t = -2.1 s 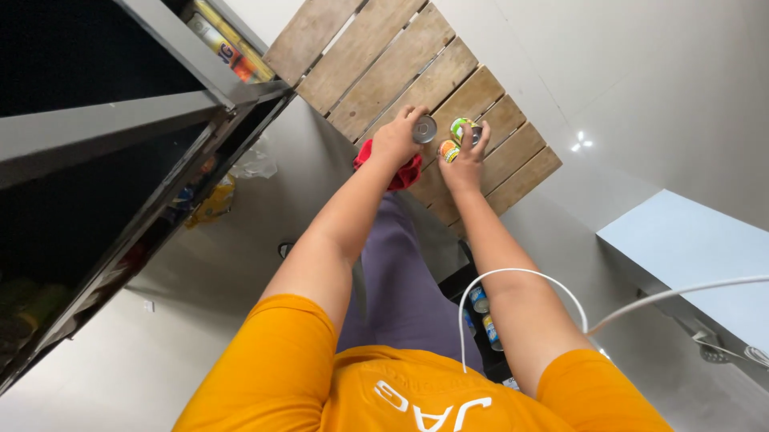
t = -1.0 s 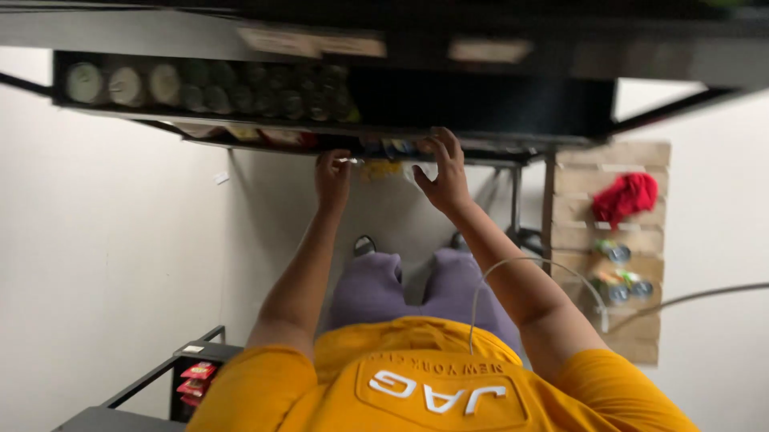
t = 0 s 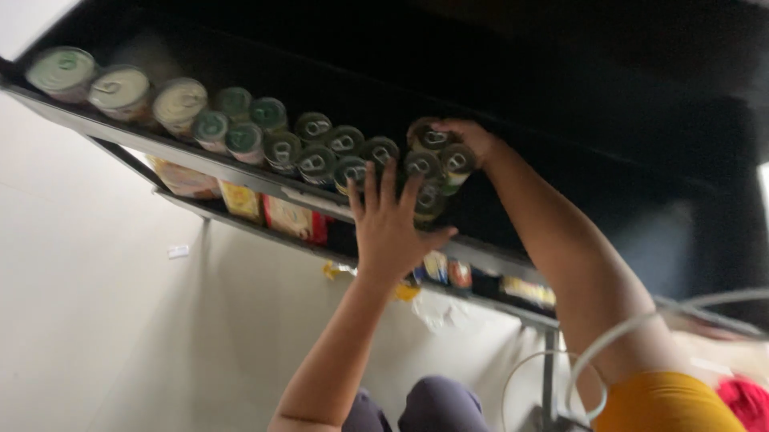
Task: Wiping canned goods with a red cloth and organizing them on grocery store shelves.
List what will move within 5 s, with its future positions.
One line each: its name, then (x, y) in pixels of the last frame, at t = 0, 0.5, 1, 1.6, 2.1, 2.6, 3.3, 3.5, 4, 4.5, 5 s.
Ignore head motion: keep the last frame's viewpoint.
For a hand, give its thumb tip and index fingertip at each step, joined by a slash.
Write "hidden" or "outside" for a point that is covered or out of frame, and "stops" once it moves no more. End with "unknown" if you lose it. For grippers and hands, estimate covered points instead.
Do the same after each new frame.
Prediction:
small can with gold lid: (427, 198) (456, 199) (511, 216) outside (628, 422) outside stops
small can with gold lid: (429, 136) (454, 167) (537, 190) outside outside outside stops
green and orange can with gold lid: hidden hidden hidden hidden hidden hidden hidden hidden (426, 173) (679, 417) (658, 405)
small pull-tab can: hidden hidden hidden hidden hidden hidden (371, 164) (379, 166) (511, 294) outside (639, 431)
green and yellow can: hidden hidden hidden hidden hidden hidden (409, 147) (425, 152) (593, 243) outside outside
orange and yellow can: hidden hidden hidden hidden hidden hidden (404, 173) (415, 182) (564, 276) outside outside
left hand: (450, 232)/(419, 172) (461, 215)/(448, 174) (509, 235)/(511, 206) (595, 430)/(634, 419) (577, 415)/(609, 398) (493, 283)/(494, 282) (371, 191)/(378, 143) (379, 186)/(375, 146) (394, 187)/(390, 146) (577, 417)/(605, 387) (582, 416)/(608, 397)
right hand: (438, 118)/(424, 127) (445, 168)/(444, 159) (515, 188)/(513, 173) outside outside (523, 279)/(553, 257) (400, 186)/(410, 139) (418, 181)/(440, 140) (524, 272)/(570, 241) outside outside

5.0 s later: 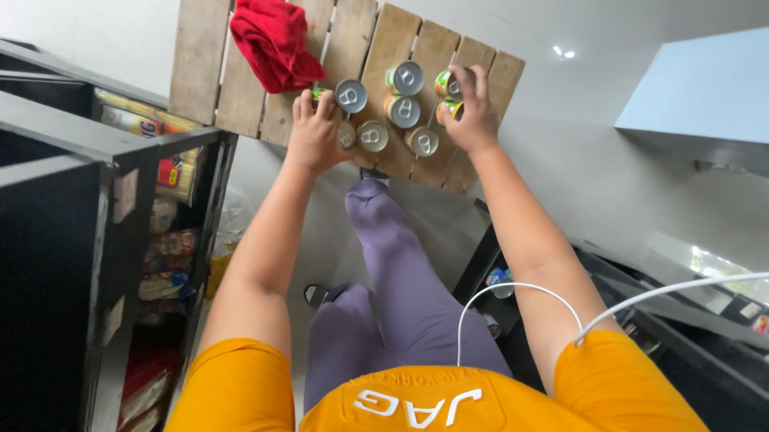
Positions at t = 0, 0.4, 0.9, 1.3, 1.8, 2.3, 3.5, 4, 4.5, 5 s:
red cloth: (274, 43) (274, 43) (274, 43) (274, 43) (274, 43) (274, 43) (274, 43) (274, 43) (274, 43) (302, 85)
green and orange can with gold lid: (317, 96) (326, 90) (326, 120) stops
small pull-tab can: (344, 134) (348, 123) (338, 166) stops
green and yellow can: (449, 84) (449, 79) (437, 132) stops
orange and yellow can: (451, 112) (443, 109) (437, 135) stops
blue label can: hidden hidden hidden hidden outside outside (369, 183) (465, 148) (473, 142) (472, 149)
orange and green can: hidden hidden hidden hidden outside outside (337, 244) (464, 179) (472, 169) (472, 179)
small tin can: hidden hidden hidden hidden hidden outside (251, 219) (302, 128) stops
small tin can: hidden hidden hidden hidden hidden hidden (279, 227) (287, 202) (294, 181) (300, 161)
left hand: (354, 146)/(340, 104) (350, 144)/(349, 87) (271, 178)/(213, 148) (81, 390)/(34, 412) outside outside (245, 257)/(215, 235) (327, 142)/(305, 119) (327, 129)/(301, 114) (322, 109)/(316, 105)
right hand: (446, 109)/(453, 69) (425, 100)/(442, 60) (268, 187)/(263, 157) (71, 392)/outside (19, 388)/outside outside (348, 231)/(358, 212) (473, 166)/(483, 145) (463, 161)/(487, 132) (466, 174)/(492, 143)

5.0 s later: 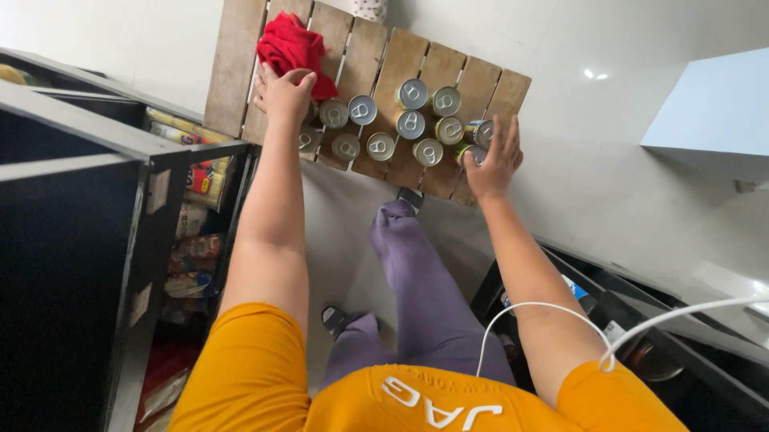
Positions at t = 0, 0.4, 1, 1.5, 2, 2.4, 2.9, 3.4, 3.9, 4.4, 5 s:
red cloth: (293, 50) (287, 45) (230, 102) (230, 195) (224, 228) (210, 228) outside outside outside outside outside
orange and green can with silver lid: (362, 110) (362, 110) (310, 133) (293, 174) (266, 236) (178, 364) outside outside outside outside outside
green and orange can with gold lid: (334, 114) (334, 114) (312, 116) (295, 118) (235, 208) (118, 344) outside outside outside outside outside
blue label can: (481, 133) (476, 158) (476, 158) hidden hidden hidden hidden hidden hidden hidden hidden
left hand: (313, 76)/(309, 74) (297, 69)/(285, 57) (207, 110)/(207, 126) (216, 195)/(210, 180) (197, 214)/(236, 185) (173, 253)/(225, 219) outside outside outside outside outside
right hand: (466, 152)/(494, 116) (417, 140)/(417, 121) (327, 138)/(302, 113) (318, 129)/(278, 102) (274, 220)/(220, 182) (171, 346)/(75, 317) outside outside outside outside outside

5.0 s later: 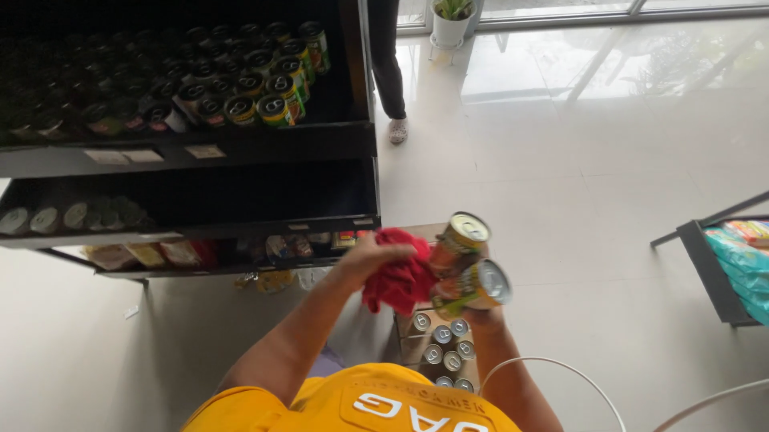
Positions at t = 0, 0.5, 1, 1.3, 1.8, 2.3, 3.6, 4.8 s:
red cloth: (399, 274) (394, 222) (264, 239) (242, 236) (173, 196) (251, 220) (298, 107) (320, 132)
orange and green can with silver lid: (473, 288) (399, 286) (318, 290) (262, 296) (234, 270) (328, 218) (405, 143) (363, 196)
green and orange can with gold lid: (460, 242) (354, 268) (259, 292) (196, 281) (148, 230) (262, 180) (309, 62) (309, 62)
left hand: (414, 251)/(406, 247) (394, 267)/(393, 237) (256, 254)/(268, 241) (236, 249)/(241, 234) (172, 161)/(173, 170) (292, 199)/(313, 142) (286, 54)/(302, 64) (292, 205)/(315, 135)
right hand: (450, 318)/(452, 259) (386, 318)/(388, 265) (319, 323)/(297, 283) (252, 331)/(251, 287) (212, 309)/(210, 232) (321, 246)/(309, 174) (402, 158)/(382, 123) (326, 220)/(353, 178)

